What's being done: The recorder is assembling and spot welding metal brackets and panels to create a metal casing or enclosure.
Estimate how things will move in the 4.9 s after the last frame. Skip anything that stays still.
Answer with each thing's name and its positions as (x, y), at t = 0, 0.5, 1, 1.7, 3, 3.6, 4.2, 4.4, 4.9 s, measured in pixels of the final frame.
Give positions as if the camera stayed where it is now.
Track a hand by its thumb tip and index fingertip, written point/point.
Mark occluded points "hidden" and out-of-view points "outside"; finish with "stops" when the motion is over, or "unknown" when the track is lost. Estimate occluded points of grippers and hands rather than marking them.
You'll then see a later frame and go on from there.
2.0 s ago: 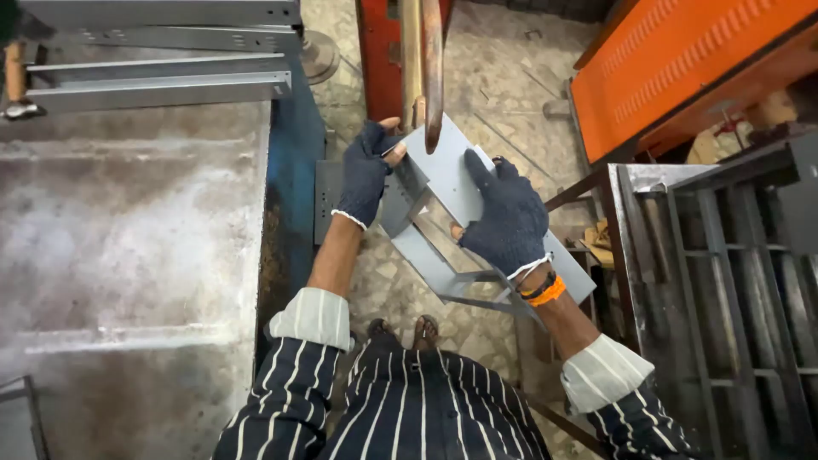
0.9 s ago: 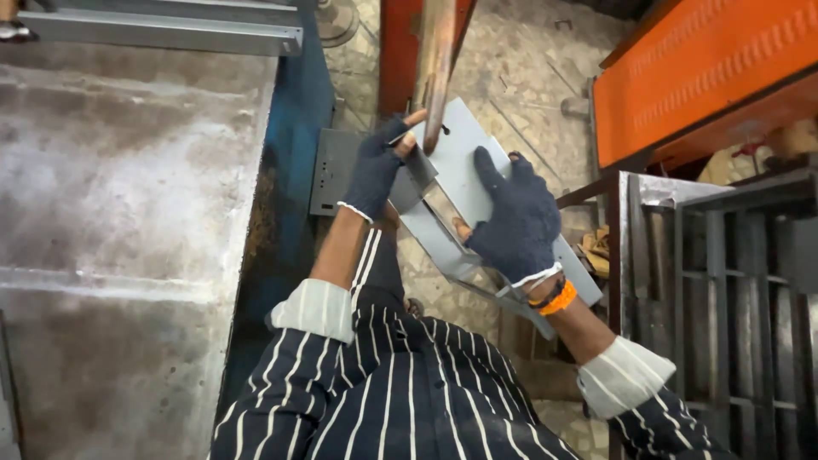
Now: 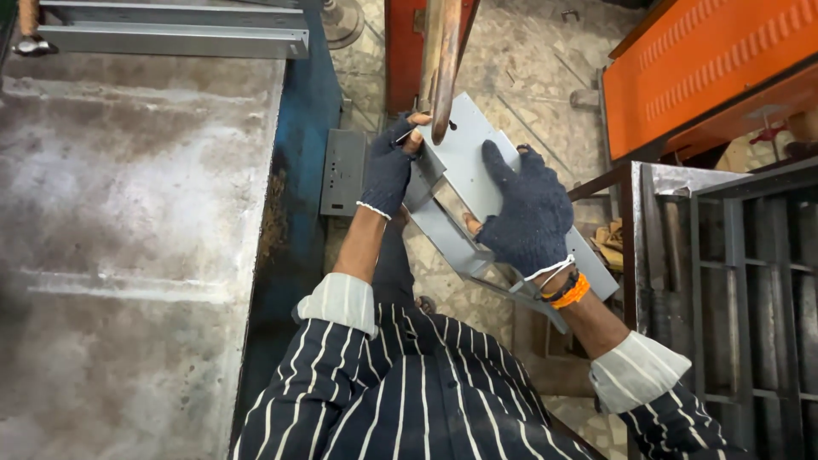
grey sheet-metal casing frame: (477, 207) (477, 205) (479, 203) (481, 204) (477, 206) (513, 179) (514, 182) (510, 189) (501, 212)
left hand: (422, 132)/(428, 122) (422, 129)/(427, 117) (452, 183)/(419, 121) (461, 168)/(427, 129) (433, 146)/(419, 125) (468, 167)/(428, 127) (468, 169)/(426, 129) (477, 169)/(432, 114) (467, 175)/(442, 116)
right hand: (466, 219)/(487, 146) (467, 218)/(487, 145) (471, 221)/(489, 144) (472, 217)/(489, 142) (463, 212)/(486, 140) (507, 197)/(499, 126) (504, 200)/(506, 128) (505, 208)/(507, 137) (489, 224)/(512, 149)

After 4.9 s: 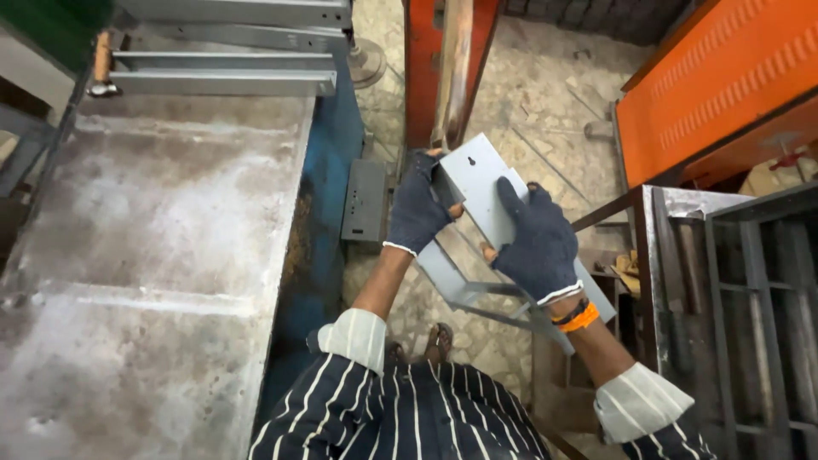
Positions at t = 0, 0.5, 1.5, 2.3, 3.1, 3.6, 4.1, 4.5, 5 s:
grey sheet-metal casing frame: (496, 236) (476, 249) (461, 291) (401, 226) (444, 292) (388, 285) (408, 302) (385, 331) (392, 276)
small flat metal strip: hidden hidden hidden hidden hidden hidden (358, 208) (390, 233) (391, 183)
left hand: (465, 203)/(441, 151) (457, 213)/(442, 163) (380, 225)/(386, 227) (518, 278)/(529, 259) (432, 266)/(440, 245) (466, 288)/(472, 268) (340, 216)/(342, 234) (380, 244)/(388, 262) (376, 196)/(384, 214)
right hand: (484, 247)/(503, 179) (461, 245)/(516, 171) (523, 355)/(622, 255) (483, 288)/(484, 273) (479, 320)/(500, 309) (436, 306)/(442, 303) (456, 326)/(469, 304) (467, 318)/(464, 288) (432, 284)/(473, 212)

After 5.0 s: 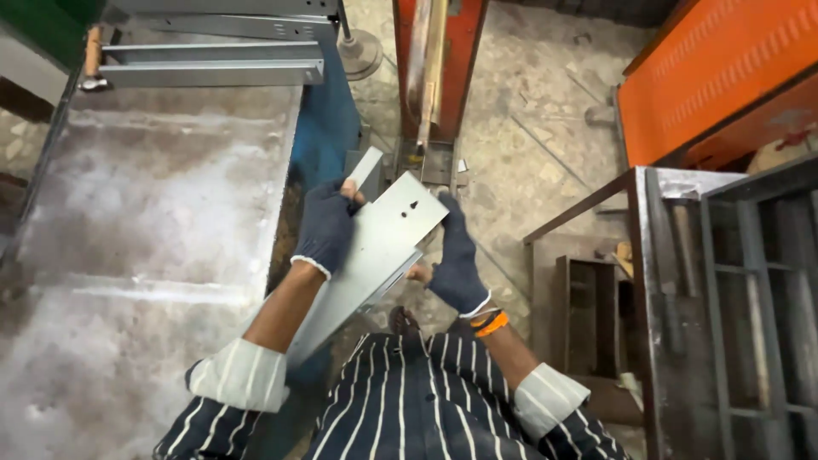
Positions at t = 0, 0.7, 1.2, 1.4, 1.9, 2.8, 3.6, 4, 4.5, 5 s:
grey sheet-metal casing frame: (364, 262) (367, 203) (364, 215) (365, 218) (372, 214) (373, 212) (373, 208) (370, 216) (367, 226) (363, 221)
small flat metal strip: (364, 169) (365, 100) (390, 180) (388, 202) (450, 157) (443, 144) (449, 138) hidden hidden hidden
left hand: (349, 182)/(358, 200) (352, 112)/(360, 129) (366, 175)/(364, 182) (371, 202)/(369, 193) (380, 159)/(378, 140) (381, 150)/(375, 153) (382, 145)/(380, 141) (381, 145)/(376, 154) (377, 160)/(374, 161) (376, 153)/(370, 160)
right hand: (402, 269)/(444, 196) (411, 181)/(449, 124) (415, 202)/(442, 183) (381, 214)/(389, 202) (461, 171)/(460, 158) (445, 152)/(439, 131) (440, 145)/(442, 126) (411, 175)/(441, 130) (401, 187)/(436, 148) (406, 183)/(440, 148)

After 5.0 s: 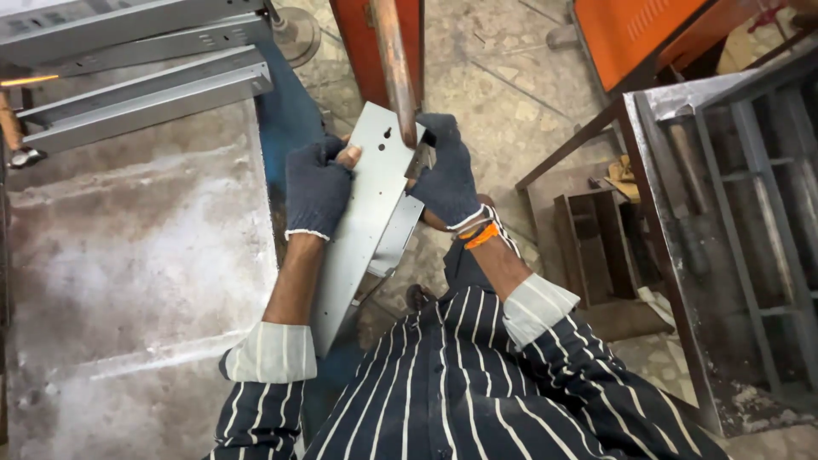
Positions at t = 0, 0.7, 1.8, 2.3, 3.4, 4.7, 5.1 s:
grey sheet-metal casing frame: (364, 224) (367, 222) (370, 225) (370, 221) (367, 198) (344, 209) (358, 238)
small flat metal strip: hidden (428, 132) (430, 131) (430, 129) (436, 113) hidden hidden
left hand: (356, 148)/(352, 156) (354, 150)/(350, 154) (358, 150)/(349, 155) (360, 148)/(354, 153) (362, 126)/(357, 128) (354, 136)/(347, 144) (363, 154)/(352, 177)
right hand: (397, 170)/(423, 122) (408, 177)/(418, 122) (425, 135)/(422, 124) (397, 169)/(424, 121) (416, 149)/(427, 100) (424, 202)/(425, 142) (448, 187)/(441, 149)

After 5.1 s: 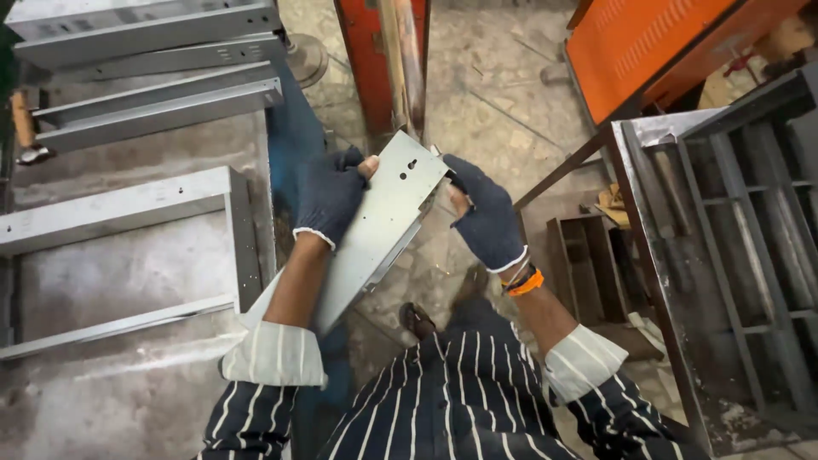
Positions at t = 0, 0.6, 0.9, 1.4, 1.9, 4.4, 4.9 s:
grey sheet-metal casing frame: (364, 236) (386, 281) (393, 336) (424, 396) (450, 334) outside outside
small flat metal strip: hidden (471, 220) (487, 281) hidden hidden hidden hidden
left hand: (373, 159)/(361, 181) (389, 216)/(375, 239) (410, 283)/(394, 300) (451, 359)/(433, 370) (500, 336)/(464, 348) outside outside
right hand: (451, 192)/(446, 157) (475, 219)/(469, 209) (513, 286)/(508, 278) (529, 373)/(531, 346) (527, 372)/(544, 359) unknown

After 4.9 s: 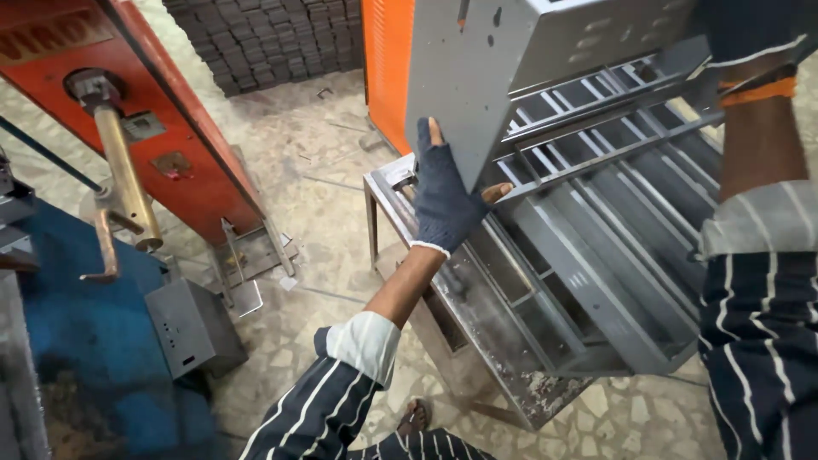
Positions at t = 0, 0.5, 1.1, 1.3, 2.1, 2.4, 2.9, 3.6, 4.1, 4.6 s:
grey sheet-metal casing frame: (550, 83) (457, 137) (163, 229) (163, 229) (163, 229) (163, 229) (163, 229) (163, 229) (163, 229) hidden
small flat metal strip: hidden hidden hidden hidden hidden (237, 323) (91, 299) (205, 346) (140, 368) (69, 392)
left hand: (511, 189)/(425, 119) (469, 202)/(398, 132) (304, 262)/(287, 255) (293, 247)/(307, 239) (214, 285)/(213, 283) (153, 298)/(155, 296) (96, 325)/(95, 312) (75, 415)/(132, 361) (107, 388)/(134, 342) (16, 396)/(46, 349)

